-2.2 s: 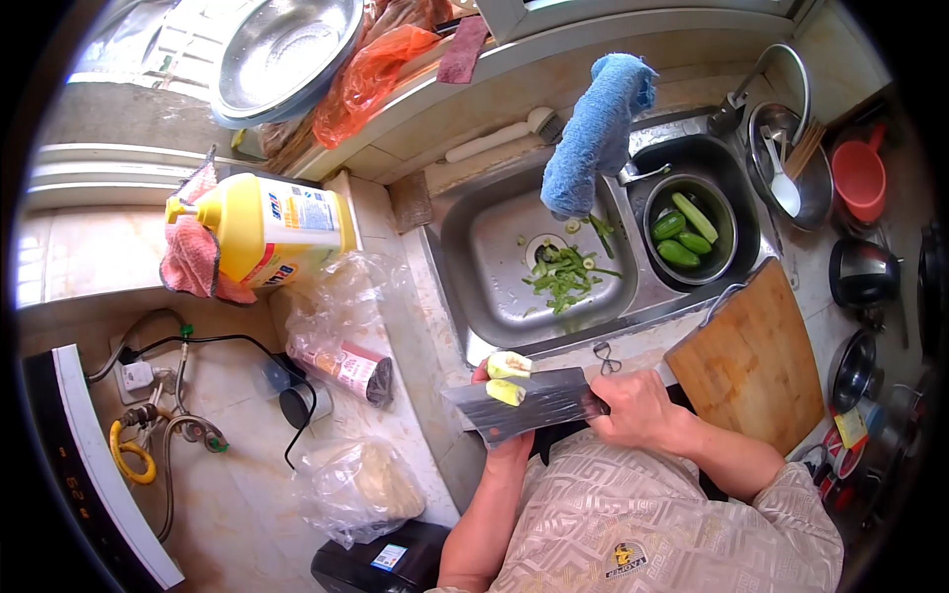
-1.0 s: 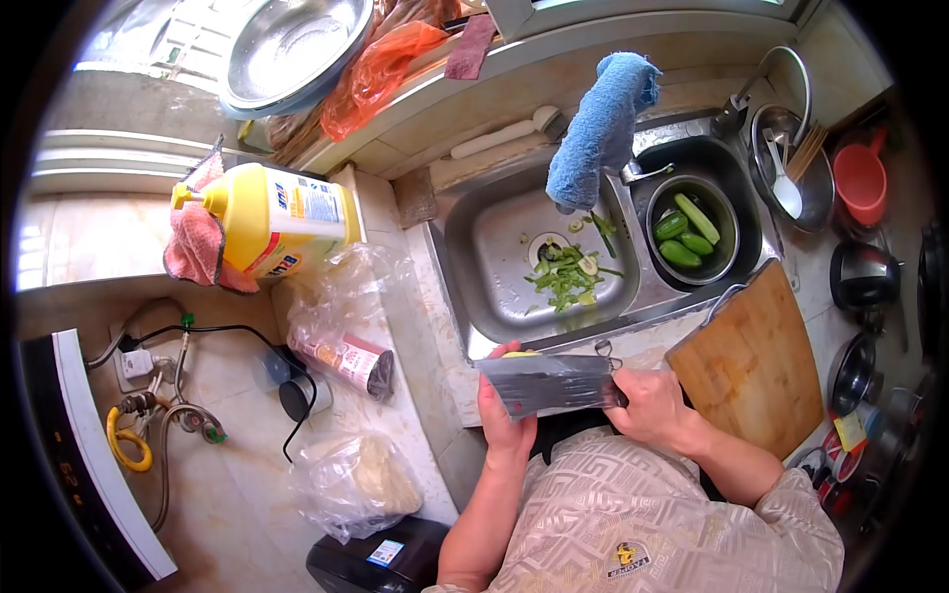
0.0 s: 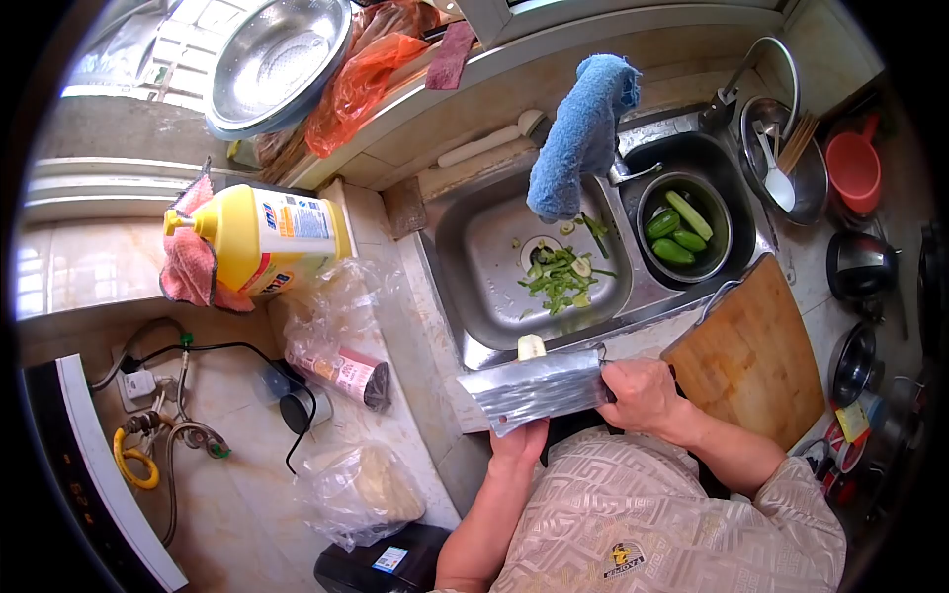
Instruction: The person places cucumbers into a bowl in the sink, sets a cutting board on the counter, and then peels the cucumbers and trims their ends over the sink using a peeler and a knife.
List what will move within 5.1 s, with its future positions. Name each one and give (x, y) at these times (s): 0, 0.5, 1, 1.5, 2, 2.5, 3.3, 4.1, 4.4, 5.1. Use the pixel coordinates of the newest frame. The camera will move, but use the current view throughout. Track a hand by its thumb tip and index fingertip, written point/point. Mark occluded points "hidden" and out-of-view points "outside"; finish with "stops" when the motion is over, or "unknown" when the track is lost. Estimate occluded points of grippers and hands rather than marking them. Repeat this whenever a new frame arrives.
steel cleaver: (537, 390) (532, 402) (536, 395) (547, 343) (532, 405) (537, 373) (534, 391) (521, 303) (523, 354) (525, 416)
short peeled cucumber piece: (531, 348) (520, 354) (515, 355) (513, 373) (516, 359) (510, 359) (513, 362) (535, 372) (528, 383) (516, 365)
left hand: (499, 379)/(518, 359) (501, 386)/(514, 361) (493, 389)/(518, 362) (500, 391)/(510, 365) (496, 395)/(516, 376) (491, 391)/(503, 368) (483, 398)/(505, 372) (528, 385)/(534, 373) (510, 390)/(524, 373) (498, 390)/(524, 369)
right hand: (604, 393)/(619, 386) (603, 398)/(616, 389) (605, 388)/(620, 380) (608, 361)/(621, 358) (600, 395)/(614, 388) (599, 383)/(609, 376) (600, 384)/(614, 377) (562, 378)/(574, 374) (575, 388)/(582, 380) (587, 399)/(604, 396)

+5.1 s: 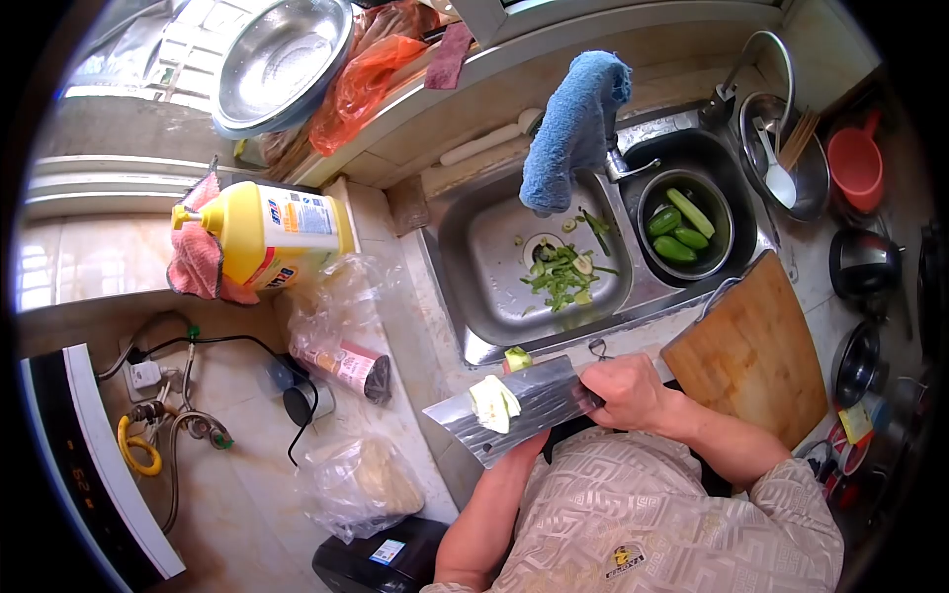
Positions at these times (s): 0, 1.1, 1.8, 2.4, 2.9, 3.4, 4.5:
steel cleaver: (519, 408) (541, 341) (576, 343) (735, 344) (739, 349) (722, 328) (705, 332)
short peeled cucumber piece: (516, 360) (486, 406) (531, 270) (683, 243) stops
green cucumber: (664, 222) (664, 222) (664, 222) (664, 222) (673, 219) (531, 288) (561, 361)
left hand: (493, 383)/(519, 362) (482, 391)/(502, 393) (529, 268)/(531, 269) (676, 226)/(673, 223) (682, 218)/(672, 209) (522, 263)/(537, 272) (555, 343)/(574, 352)
right hand: (582, 392)/(599, 390) (594, 361)/(610, 354) (617, 376)/(626, 357) (736, 395)/(756, 383) (746, 402)/(732, 400) (725, 379)/(741, 371) (604, 367)/(612, 361)

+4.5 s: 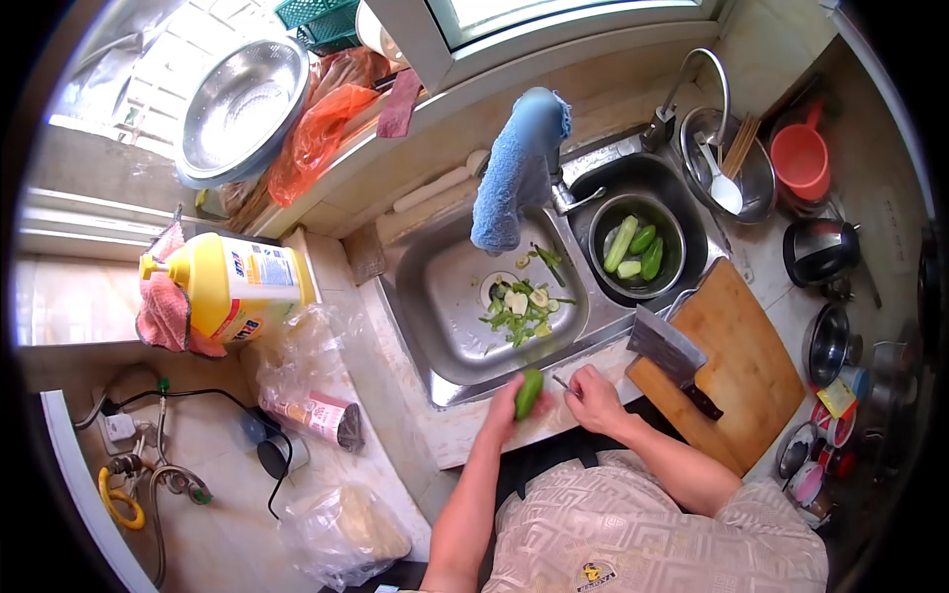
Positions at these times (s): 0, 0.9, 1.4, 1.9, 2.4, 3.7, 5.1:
green cucumber: (528, 393) (505, 376) (501, 379) (488, 397) (487, 399) (471, 391) (476, 402)
metal peeler: (565, 385) (538, 372) (512, 371) (523, 326) (486, 380) (482, 351) (475, 355)
left hand: (520, 376)/(539, 383) (485, 361)/(519, 349) (485, 360)/(512, 366) (469, 383)/(495, 380) (468, 381)/(492, 382) (449, 373)/(476, 370) (457, 383)/(483, 378)
right hand: (570, 392)/(578, 386) (549, 369)/(532, 359) (513, 380)/(516, 376) (521, 319)/(527, 317) (478, 369)/(486, 374) (485, 349)/(487, 358) (474, 362)/(484, 367)

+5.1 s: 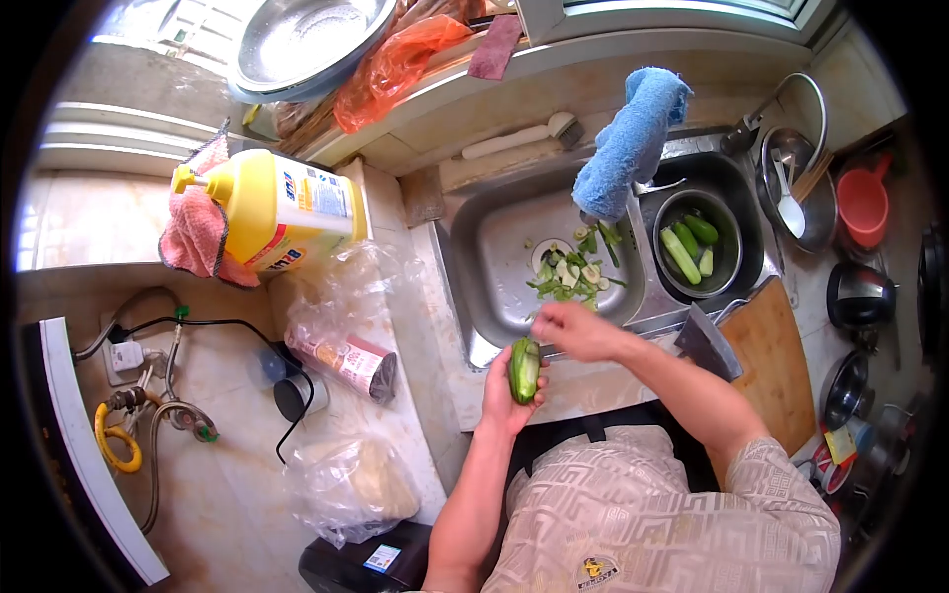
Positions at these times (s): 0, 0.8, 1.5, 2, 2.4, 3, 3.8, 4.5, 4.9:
green cucumber: (523, 371) (525, 375) (522, 369) (518, 374) (529, 383) (528, 375) (515, 388) (517, 377) (509, 376)
metal peeler: (532, 322) (546, 311) (524, 356) (539, 312) (539, 318) (542, 318) (541, 317) (519, 352) (527, 325)
left hand: (509, 348)/(535, 348) (509, 350)/(541, 353) (509, 340)/(530, 350) (499, 341)/(528, 349) (512, 352)/(539, 360) (512, 344)/(540, 348) (505, 358)/(532, 365) (503, 350)/(527, 356) (490, 352)/(516, 349)
right hand: (535, 330)/(542, 336) (553, 293)/(559, 303) (524, 353)/(531, 360) (549, 301)/(555, 310) (541, 303)/(548, 308) (545, 299)/(553, 307) (546, 302)/(558, 307) (517, 340)/(524, 344) (532, 322)/(534, 333)

